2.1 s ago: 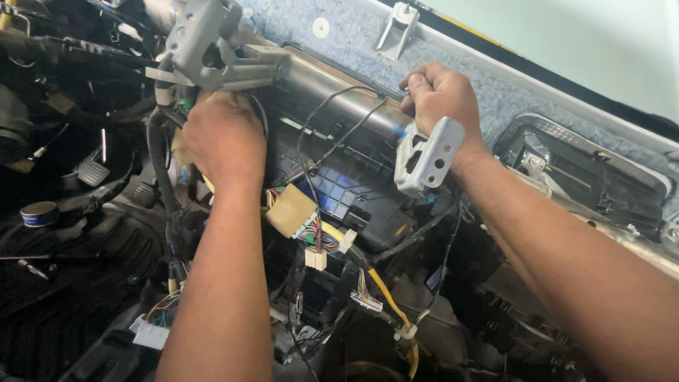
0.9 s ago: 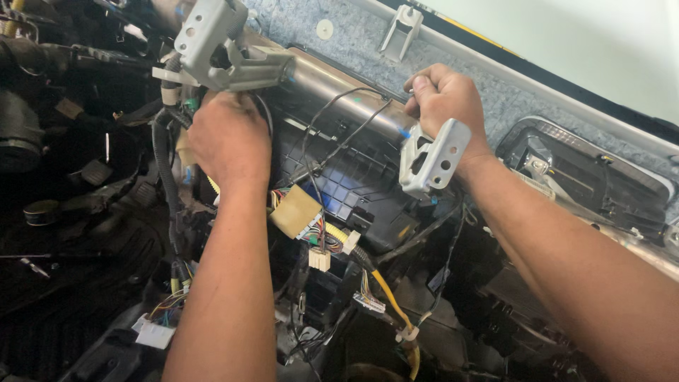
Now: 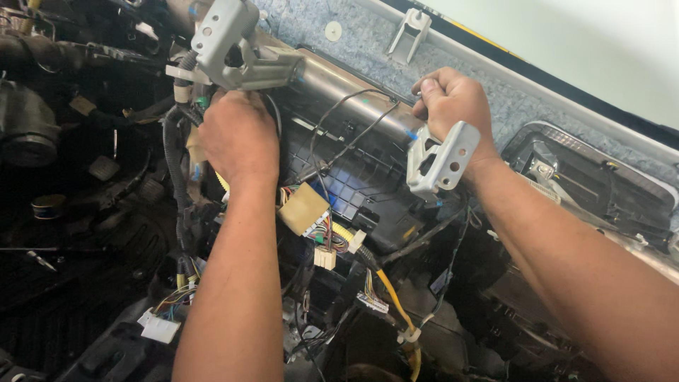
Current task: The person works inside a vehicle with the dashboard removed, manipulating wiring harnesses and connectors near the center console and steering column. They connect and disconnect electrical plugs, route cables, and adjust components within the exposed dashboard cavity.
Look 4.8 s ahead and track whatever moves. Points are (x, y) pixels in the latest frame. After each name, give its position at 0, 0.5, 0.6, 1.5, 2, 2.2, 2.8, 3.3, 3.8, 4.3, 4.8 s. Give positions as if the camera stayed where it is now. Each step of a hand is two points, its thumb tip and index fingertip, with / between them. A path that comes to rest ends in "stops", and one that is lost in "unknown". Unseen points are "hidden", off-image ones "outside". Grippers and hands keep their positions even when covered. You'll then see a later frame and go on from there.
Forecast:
yellow wiring harness with connectors: (339, 230) (339, 230) (339, 230) (339, 230) (339, 230) (339, 230) (339, 230) (339, 230) (339, 230) (275, 200) (303, 221)
left hand: (250, 92)/(248, 104) (251, 96)/(248, 107) (250, 97)/(250, 110) (246, 94)/(244, 107) (245, 93)/(246, 107) (246, 99)/(248, 105) (243, 94)/(244, 105) (244, 96)/(244, 101) (206, 146)/(200, 128) (125, 183)/(194, 182) (140, 188)/(152, 169)
right hand: (427, 82)/(415, 93) (428, 81)/(416, 91) (428, 81)/(415, 92) (424, 79)/(412, 90) (425, 81)/(413, 92) (424, 83)/(411, 93) (421, 81)/(410, 90) (422, 79)/(410, 90) (448, 73)/(437, 69) (157, 231)/(171, 201) (198, 155)/(198, 131)

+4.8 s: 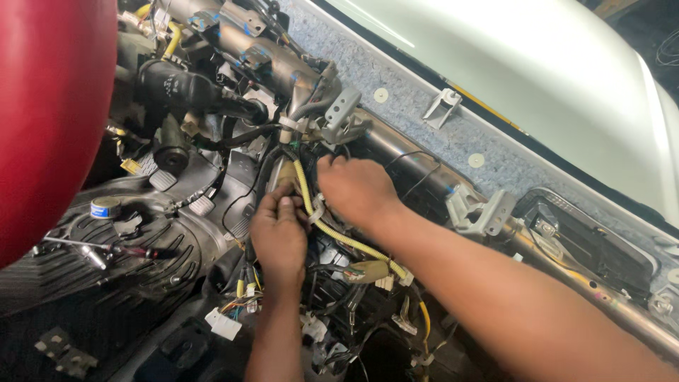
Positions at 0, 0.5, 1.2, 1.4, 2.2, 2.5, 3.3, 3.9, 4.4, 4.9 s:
yellow wiring harness with connectors: (345, 240) (340, 232) (341, 233) (341, 229) (342, 231) (337, 225) (334, 222) stops
right hand: (333, 180)/(333, 164) (315, 158)/(318, 152) (320, 150)/(329, 139) (324, 151)/(332, 137) (322, 149)/(329, 140) (319, 144)/(328, 140) (325, 144)/(331, 140) (329, 149)/(336, 144) (324, 143)/(329, 139) (321, 140)/(326, 137)

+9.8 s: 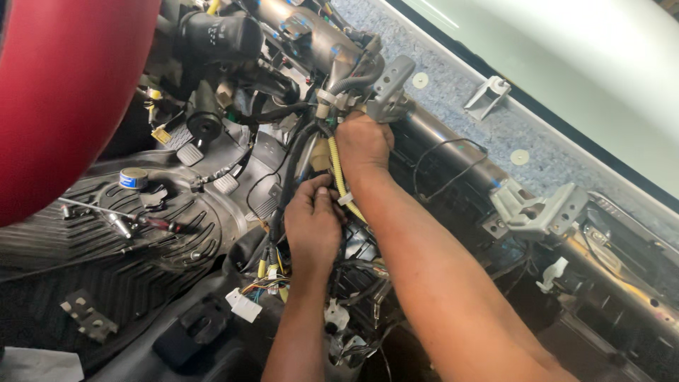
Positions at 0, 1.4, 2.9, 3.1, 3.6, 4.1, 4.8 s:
yellow wiring harness with connectors: (354, 210) (367, 230) (407, 231) (395, 232) (388, 226) stops
left hand: (322, 190)/(330, 179) (360, 194)/(364, 190) (455, 238)/(429, 223) (432, 238)/(414, 221) (419, 244)/(401, 228) (503, 281)/(494, 269) (486, 345)/(488, 330)
right hand: (355, 130)/(365, 125) (424, 276)/(419, 240) outside outside outside (678, 264)/outside (676, 263)/(669, 270)

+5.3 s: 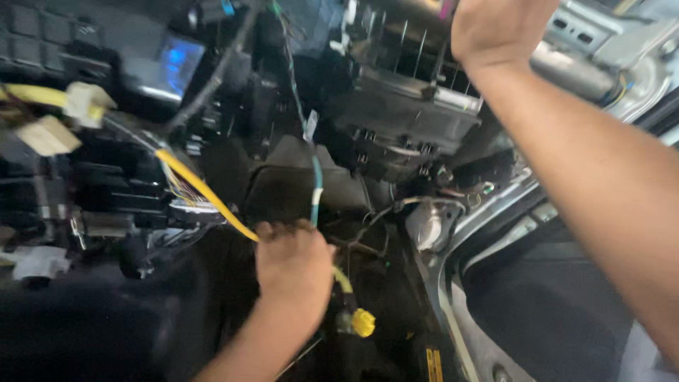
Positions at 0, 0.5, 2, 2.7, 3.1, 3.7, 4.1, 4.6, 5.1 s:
yellow wiring harness with connectors: (117, 122) outside stops
dark gray plastic air duct: (308, 188) (321, 188) (381, 147) (329, 165) (343, 206) (259, 131) (246, 121) (260, 124) (265, 125)
left hand: (326, 248)/(304, 229) (365, 252)/(367, 224) (339, 224)/(331, 163) (378, 234)/(265, 167) (372, 241)/(332, 208) (292, 139)/(238, 138) (276, 146)/(230, 127) (278, 151)/(259, 131) (263, 159)/(270, 164)

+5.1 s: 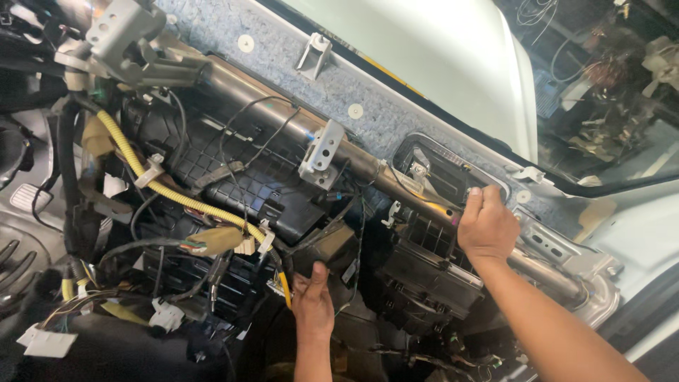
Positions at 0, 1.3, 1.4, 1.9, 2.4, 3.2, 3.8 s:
dark gray plastic air duct: (323, 248) (330, 245) (331, 247) (328, 245) (326, 241) (320, 236) (320, 231)
left hand: (315, 270)/(315, 276) (312, 256)/(316, 253) (312, 257)/(313, 252) (310, 256)/(315, 250) (305, 250)/(320, 255) (325, 249)/(313, 244) (363, 256)/(365, 278)

